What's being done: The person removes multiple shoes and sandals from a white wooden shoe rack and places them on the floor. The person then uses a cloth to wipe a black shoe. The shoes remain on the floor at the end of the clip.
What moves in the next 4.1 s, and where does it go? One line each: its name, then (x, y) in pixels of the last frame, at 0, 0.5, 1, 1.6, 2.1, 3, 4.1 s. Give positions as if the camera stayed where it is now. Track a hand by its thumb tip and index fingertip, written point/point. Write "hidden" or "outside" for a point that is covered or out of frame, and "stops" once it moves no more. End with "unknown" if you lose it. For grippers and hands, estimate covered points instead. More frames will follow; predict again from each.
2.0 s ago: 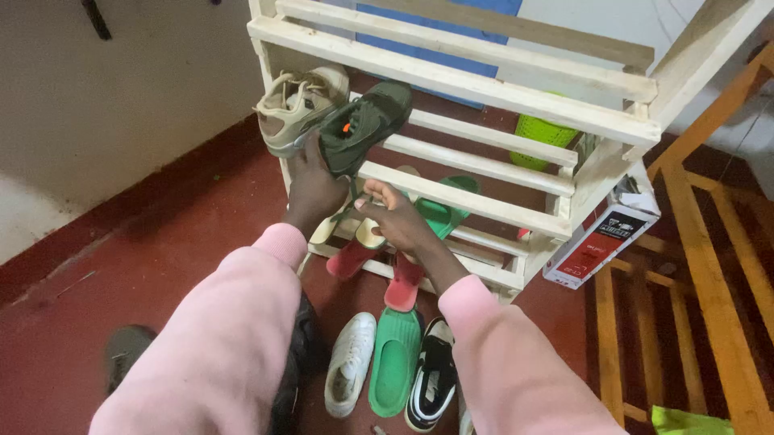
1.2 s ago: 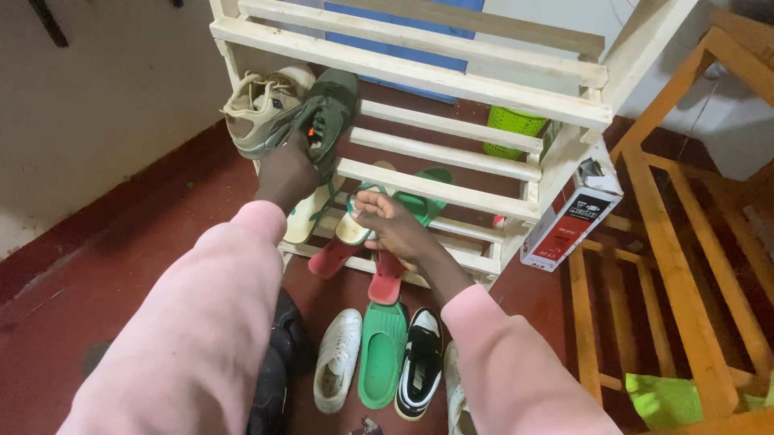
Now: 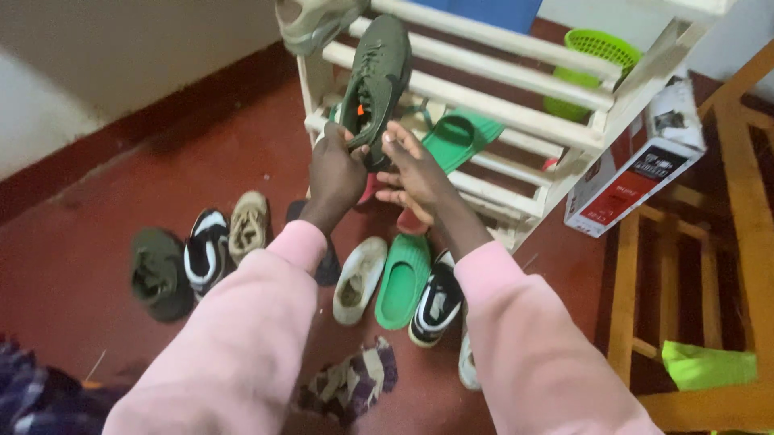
olive green sneaker with orange tag: (376, 87) (364, 129) (342, 190) (347, 246) (357, 246) (356, 263) (354, 251)
left hand: (362, 146)/(346, 136) (336, 188)/(318, 171) (327, 217)/(306, 202) (334, 251)/(317, 232) (350, 257)/(333, 235) (375, 230)/(365, 220) (388, 223)/(380, 225)
right hand: (387, 137)/(387, 127) (369, 165)/(373, 156) (344, 198)/(345, 194) (356, 209)/(358, 206) (386, 219)/(386, 217) (401, 222)/(401, 225) (444, 238)/(435, 230)

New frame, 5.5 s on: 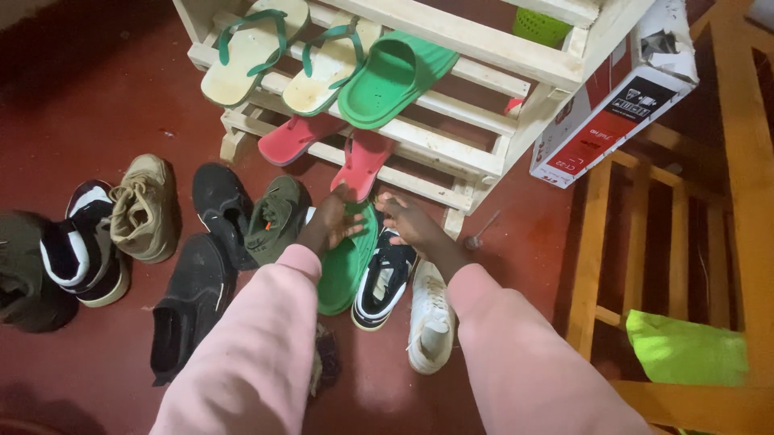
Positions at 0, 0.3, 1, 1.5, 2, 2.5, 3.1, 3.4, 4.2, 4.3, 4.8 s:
red flip-flop: (362, 164) (362, 164) (370, 163) (372, 177) (376, 179) (370, 180) (359, 164) (359, 162) (357, 185) (360, 192) (374, 243)
left hand: (343, 185)/(355, 189) (343, 184)/(356, 189) (355, 178)/(371, 187) (361, 176)/(377, 192) (367, 182)/(381, 194) (366, 174)/(376, 189) (340, 147)/(359, 173) (344, 161)/(357, 174) (345, 285)/(357, 275) (356, 328)/(350, 283) outside/(370, 400)
right hand: (386, 198)/(383, 196) (389, 198)/(386, 199) (397, 205)/(400, 197) (383, 195)/(382, 182) (397, 184)/(397, 192) (401, 189)/(407, 186) (400, 179)/(394, 177) (405, 202)/(403, 195) (415, 305)/(418, 265) (418, 326)/(423, 284) outside/(452, 405)

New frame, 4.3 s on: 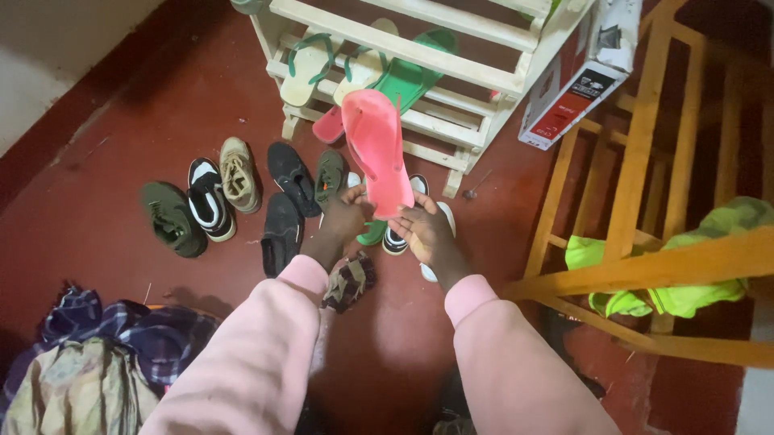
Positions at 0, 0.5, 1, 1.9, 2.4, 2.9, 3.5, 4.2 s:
red flip-flop: (377, 152) (384, 200) (383, 250) (385, 311) (386, 258) stops
left hand: (373, 205)/(371, 190) (381, 260)/(378, 235) (377, 282)/(377, 272) (370, 281)/(368, 278) (350, 258)/(350, 246) (313, 256)/(322, 246) (320, 177)/(323, 169) (320, 116)/(326, 112)
right hand: (401, 206)/(407, 193) (411, 257)/(414, 239) (410, 276)/(410, 267) (413, 282)/(418, 277) (386, 267)/(380, 262) (337, 251)/(334, 244) (391, 176)/(385, 176) (389, 93)/(378, 97)

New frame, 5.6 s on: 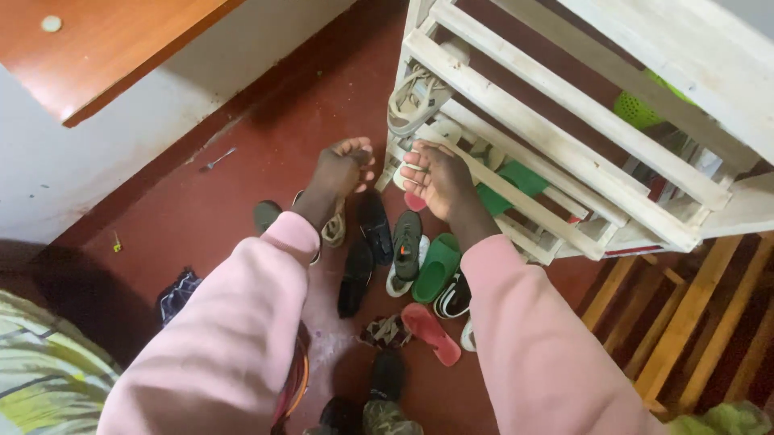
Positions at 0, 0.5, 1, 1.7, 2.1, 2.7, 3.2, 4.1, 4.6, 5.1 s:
beige sneaker: (423, 94) (423, 94) (423, 94) (413, 67) (403, 68) (392, 104) (402, 134) (471, 229) (490, 270) (510, 325)
left hand: (367, 151)/(369, 144) (386, 107)/(389, 102) (367, 80)/(369, 70) (381, 69)/(378, 39) (370, 88)/(372, 75) (334, 137)/(333, 127) (333, 177)/(330, 165) (395, 262)/(397, 256) (420, 291)/(425, 285) (441, 329)/(449, 330)
right hand: (423, 147)/(415, 144) (434, 105)/(428, 109) (410, 87)/(411, 86) (385, 90)/(411, 63) (409, 109)/(428, 95) (346, 157)/(357, 145) (356, 182)/(371, 177) (419, 274)/(423, 264) (445, 298)/(447, 295) (468, 334)/(451, 335)

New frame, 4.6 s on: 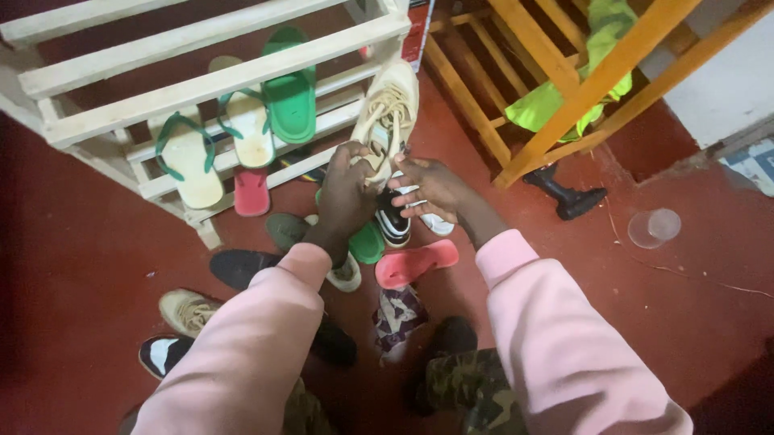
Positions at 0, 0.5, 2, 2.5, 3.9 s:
beige sneaker: (386, 121) (452, 136) (517, 213) (518, 240) (518, 240)
left hand: (374, 186)/(371, 173) (430, 189)/(436, 177) (512, 236)/(519, 224) (473, 229)/(476, 210) (301, 205)/(291, 179)
right hand: (399, 157)/(394, 167) (448, 161)/(437, 190) (521, 226)/(509, 234) (472, 221)/(471, 218) (299, 167)/(296, 165)

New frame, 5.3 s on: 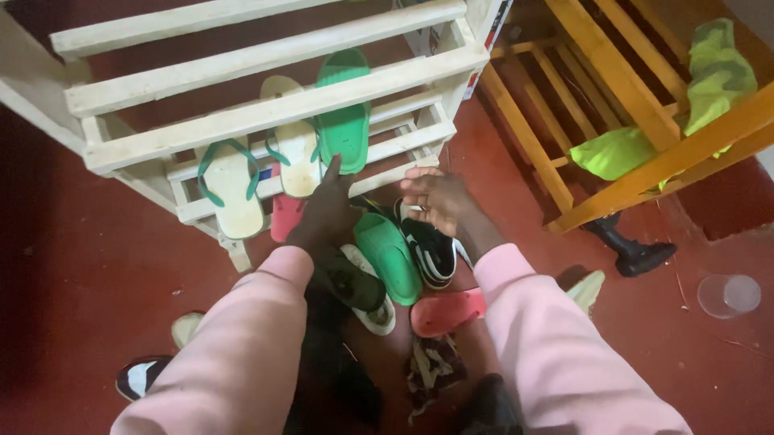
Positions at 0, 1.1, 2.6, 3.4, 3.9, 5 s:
green slide sandal: (343, 112) (342, 107) (361, 145) (365, 143) (373, 142) (520, 194)
left hand: (359, 213)/(355, 174) (371, 194)/(354, 155) (377, 202)/(374, 196) (373, 189)/(367, 177) (388, 196)/(387, 189) (525, 265)/(523, 236)
right hand: (415, 180)/(410, 175) (395, 184)/(389, 186) (400, 186)/(395, 190) (397, 182)/(397, 180) (403, 182)/(402, 185) (560, 241)/(554, 243)

